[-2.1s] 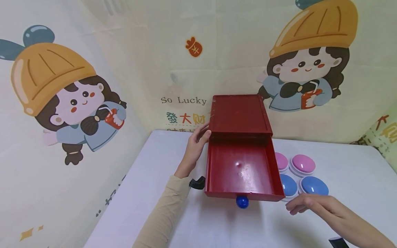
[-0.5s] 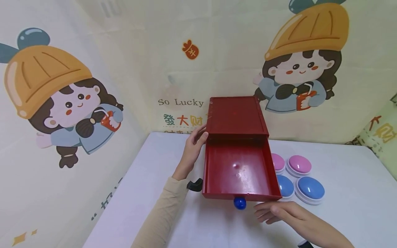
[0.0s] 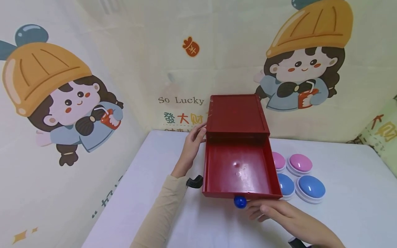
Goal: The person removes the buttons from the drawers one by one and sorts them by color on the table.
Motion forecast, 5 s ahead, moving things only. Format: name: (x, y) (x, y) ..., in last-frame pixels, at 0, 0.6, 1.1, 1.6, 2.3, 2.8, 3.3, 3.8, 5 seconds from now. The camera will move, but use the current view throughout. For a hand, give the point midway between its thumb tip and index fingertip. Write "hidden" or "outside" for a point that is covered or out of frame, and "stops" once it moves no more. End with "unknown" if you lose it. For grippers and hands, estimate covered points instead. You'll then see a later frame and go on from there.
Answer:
right hand: (255, 210) (246, 209) (241, 205) (235, 208) (233, 207) (231, 207) (232, 206) (233, 202) (231, 197)

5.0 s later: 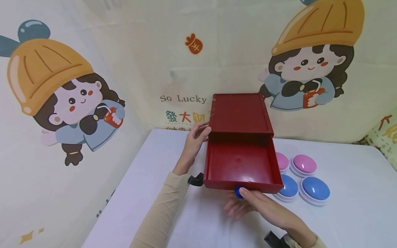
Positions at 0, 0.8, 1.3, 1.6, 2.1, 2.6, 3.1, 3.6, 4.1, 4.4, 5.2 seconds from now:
red drawer with blue knob: (242, 165) (242, 163) (242, 161) (242, 160) (242, 158) (242, 156) (241, 154) (242, 152) (241, 150) (241, 149) (241, 147)
right hand: (234, 198) (234, 192) (234, 190) (233, 187) (233, 183) (233, 179) (232, 175) (232, 171) (232, 166) (232, 164) (232, 158)

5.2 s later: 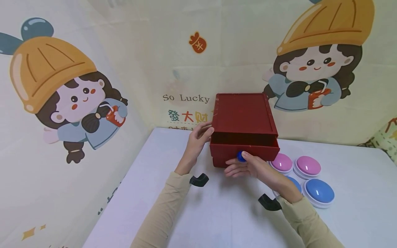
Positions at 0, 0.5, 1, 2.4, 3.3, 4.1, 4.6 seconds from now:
right hand: (235, 159) (235, 156) (235, 153) (235, 147) (235, 147) (237, 147) (247, 150)

